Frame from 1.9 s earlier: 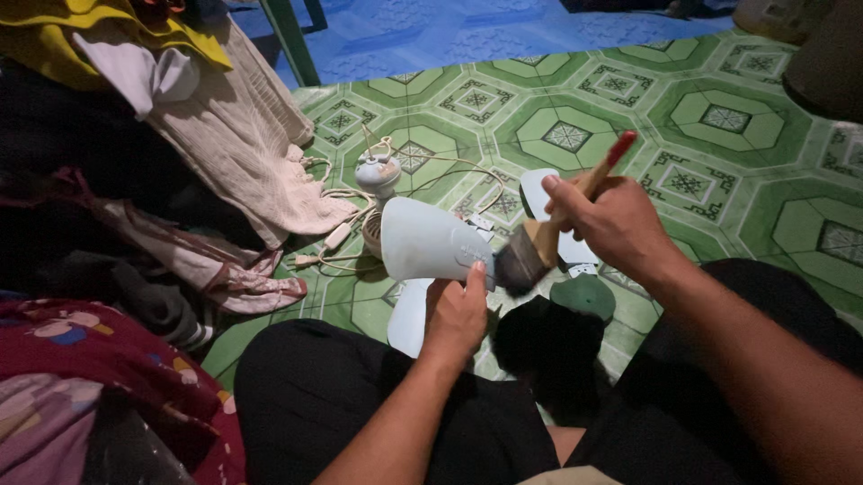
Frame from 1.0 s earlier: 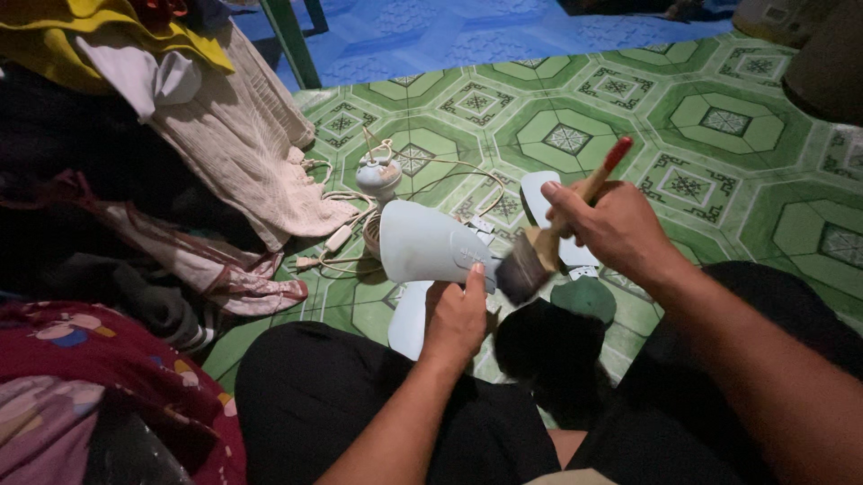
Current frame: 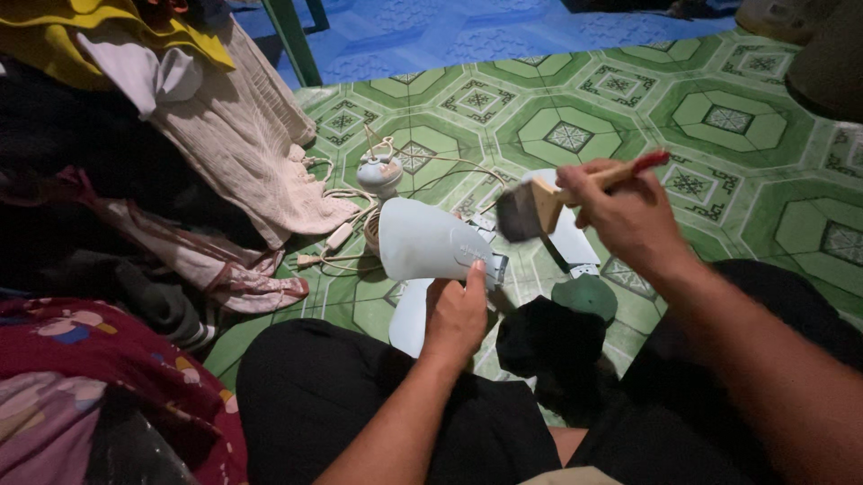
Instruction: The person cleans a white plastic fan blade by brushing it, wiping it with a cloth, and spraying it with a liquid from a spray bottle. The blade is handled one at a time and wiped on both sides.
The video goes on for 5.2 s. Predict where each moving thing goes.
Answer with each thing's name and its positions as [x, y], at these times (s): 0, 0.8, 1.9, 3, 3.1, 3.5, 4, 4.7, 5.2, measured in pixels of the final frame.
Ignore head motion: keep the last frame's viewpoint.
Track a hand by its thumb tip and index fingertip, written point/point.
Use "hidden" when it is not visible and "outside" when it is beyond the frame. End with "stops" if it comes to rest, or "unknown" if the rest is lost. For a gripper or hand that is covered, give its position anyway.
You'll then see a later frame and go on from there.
white plastic fan blade: [431, 245] [432, 246] [439, 250] [419, 247] [418, 246] [403, 247] [405, 249] [438, 255] [421, 254]
wooden paintbrush with red tip: [565, 197] [570, 184] [578, 187] [556, 230] [554, 214] [549, 216] [561, 200] [554, 204] [569, 200]
left hand: [478, 264]/[478, 269] [487, 264]/[487, 267] [490, 261]/[484, 241] [474, 261]/[474, 276] [473, 262]/[474, 272] [463, 257]/[464, 273] [460, 254]/[463, 261] [482, 277]/[480, 292] [463, 262]/[475, 267]
right hand: [567, 177]/[564, 188] [584, 159]/[574, 173] [605, 156]/[587, 177] [551, 188]/[553, 216] [554, 182]/[552, 203] [560, 184]/[552, 206] [575, 162]/[560, 183] [576, 166]/[562, 192] [579, 167]/[566, 186]

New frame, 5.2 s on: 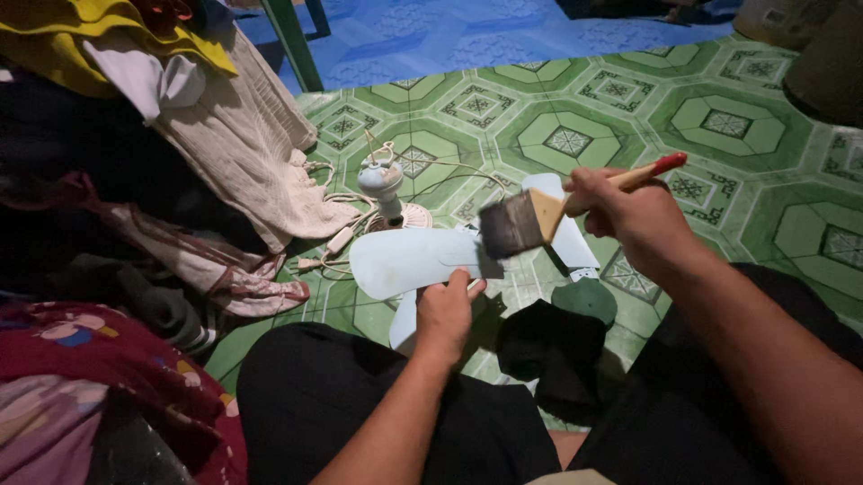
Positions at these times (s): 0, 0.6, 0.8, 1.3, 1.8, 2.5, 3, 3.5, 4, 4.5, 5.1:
white plastic fan blade: [421, 259] [419, 258] [421, 255] [499, 221] [435, 247] [397, 261] stops
wooden paintbrush with red tip: [566, 205] [572, 215] [561, 221] [548, 239] [560, 218] [575, 219] [560, 247] [560, 239] [561, 223] stops
left hand: [462, 267]/[475, 272] [457, 269]/[467, 267] [465, 265]/[475, 281] [504, 292]/[457, 238] [449, 260]/[438, 264] [415, 260]/[412, 263] [424, 258]/[429, 270] [422, 257]/[419, 261] [423, 258]/[424, 263] [424, 259]/[424, 262] [434, 260]/[444, 266]
right hand: [576, 172]/[563, 191] [562, 201]/[566, 208] [556, 194]/[557, 205] [525, 232]/[524, 239] [559, 200]/[555, 206] [590, 181]/[581, 200] [557, 210]/[560, 232] [561, 197]/[561, 224] [569, 185]/[562, 207] stops

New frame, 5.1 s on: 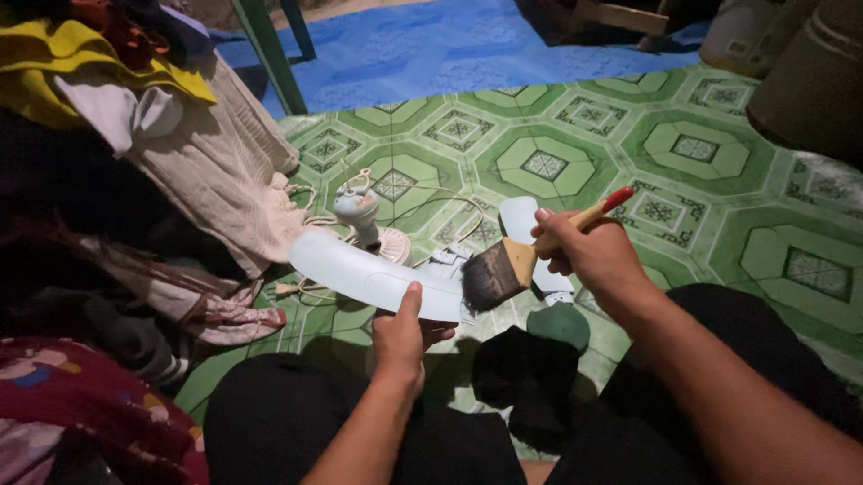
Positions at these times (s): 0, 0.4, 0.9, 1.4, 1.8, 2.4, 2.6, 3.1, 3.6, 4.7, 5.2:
white plastic fan blade: [376, 280] [386, 284] [387, 276] [384, 284] [379, 293] [380, 295] [379, 295] [380, 294] [381, 292] [380, 292] [391, 291]
wooden paintbrush with red tip: [537, 251] [545, 246] [547, 247] [540, 247] [555, 237] [536, 241] [537, 244] [536, 250] [548, 255] [544, 243] [556, 233]
left hand: [414, 286]/[425, 290] [430, 295]/[434, 296] [433, 296]/[440, 294] [434, 301]/[442, 297] [429, 301]/[433, 297] [433, 301]/[435, 292] [435, 302]/[435, 294] [436, 302]/[438, 294] [437, 303]/[439, 293] [437, 301]/[437, 293] [441, 311]/[435, 301]
right hand: [544, 214]/[536, 238] [554, 213]/[545, 236] [557, 215]/[547, 236] [549, 215]/[541, 236] [562, 206]/[555, 224] [541, 214]/[536, 230] [541, 215]/[537, 229] [539, 217]/[535, 239] [548, 212]/[546, 245] [545, 210]/[540, 229] [560, 203]/[555, 217]

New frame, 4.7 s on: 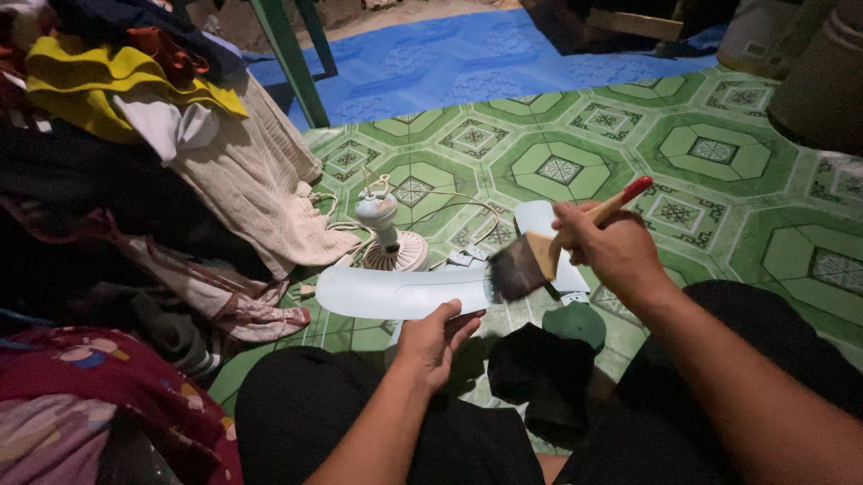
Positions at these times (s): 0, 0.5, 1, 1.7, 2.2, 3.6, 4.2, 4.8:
white plastic fan blade: [402, 294] [412, 293] [468, 296] [479, 297] [480, 313] [479, 316] [483, 330] [481, 323]
wooden paintbrush with red tip: [558, 244] [570, 234] [587, 223] [555, 224] [541, 248] [539, 249] [548, 242] [549, 244]
left hand: [456, 302]/[456, 295] [460, 312]/[454, 303] [469, 325]/[477, 309] [479, 330]/[495, 301] [477, 325]/[494, 301] [448, 281]/[497, 300] stops
right hand: [559, 211]/[555, 231] [573, 204]/[569, 219] [604, 188]/[592, 206] [558, 215]/[552, 219] [546, 227]/[542, 231] [547, 229]/[542, 238] [562, 214]/[548, 228] [562, 215]/[550, 229]

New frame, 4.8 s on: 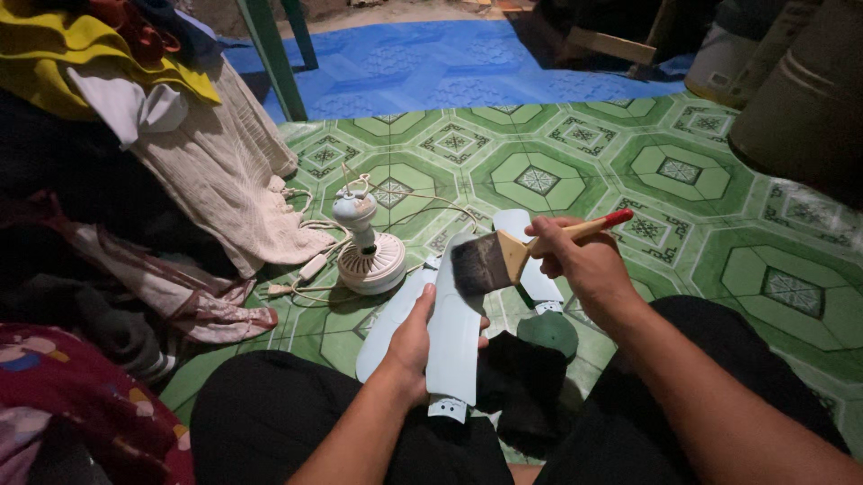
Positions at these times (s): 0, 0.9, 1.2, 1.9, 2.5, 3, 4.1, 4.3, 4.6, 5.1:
white plastic fan blade: [456, 327] [455, 322] [461, 326] [422, 307] [415, 297] [419, 297] [422, 293] stops
wooden paintbrush with red tip: [529, 251] [542, 233] [545, 227] [500, 243] [442, 284] [456, 279] stops
black cloth: [523, 385] [523, 385] [523, 385] [523, 385] [523, 385] [518, 377] [522, 336] [504, 336] [503, 331] [483, 313]
left hand: [429, 286]/[472, 302] [422, 285]/[472, 303] [435, 287]/[480, 304] [374, 280]/[440, 276] [365, 275]/[433, 269] [370, 275]/[435, 269] [381, 263]/[444, 269] [377, 266]/[438, 267] [378, 263]/[440, 267] [370, 262]/[436, 265]
right hand: [542, 222]/[529, 235] [552, 217]/[543, 221] [557, 215]/[548, 219] [501, 246]/[499, 232] [450, 333]/[438, 306] [519, 358]/[500, 330] [514, 296]/[515, 304] [522, 275]/[525, 288] [529, 260]/[530, 259] [491, 357]/[491, 339]

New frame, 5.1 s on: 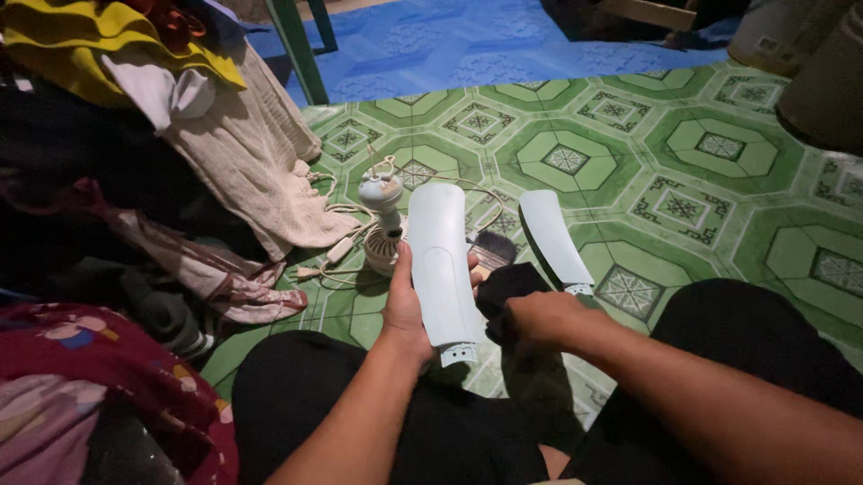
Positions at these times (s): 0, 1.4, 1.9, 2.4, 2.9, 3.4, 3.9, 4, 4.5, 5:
white plastic fan blade: [442, 271] [454, 277] [456, 279] [458, 283] [445, 278] [451, 286] [465, 301] [469, 299] [480, 305] [480, 302]
black cloth: [510, 294] [508, 270] [505, 243] [498, 262] [489, 277] [503, 306] [509, 277] [509, 260] [518, 246] [518, 250]
left hand: [396, 243]/[462, 246] [412, 243]/[475, 253] [415, 244]/[472, 259] [443, 248]/[473, 264] [426, 247]/[460, 259] [415, 247]/[461, 251] [431, 261]/[476, 278] [435, 258]/[482, 276] [452, 254]/[505, 283] [452, 253]/[501, 277]
right hand: [518, 338]/[518, 320] [523, 250]/[514, 255] [512, 251]/[511, 246] [506, 263]/[507, 247] [499, 286]/[508, 288] [482, 292]/[487, 284] [490, 279]/[486, 266] [499, 274]/[494, 260] [516, 255]/[515, 241] [510, 258]/[507, 246]

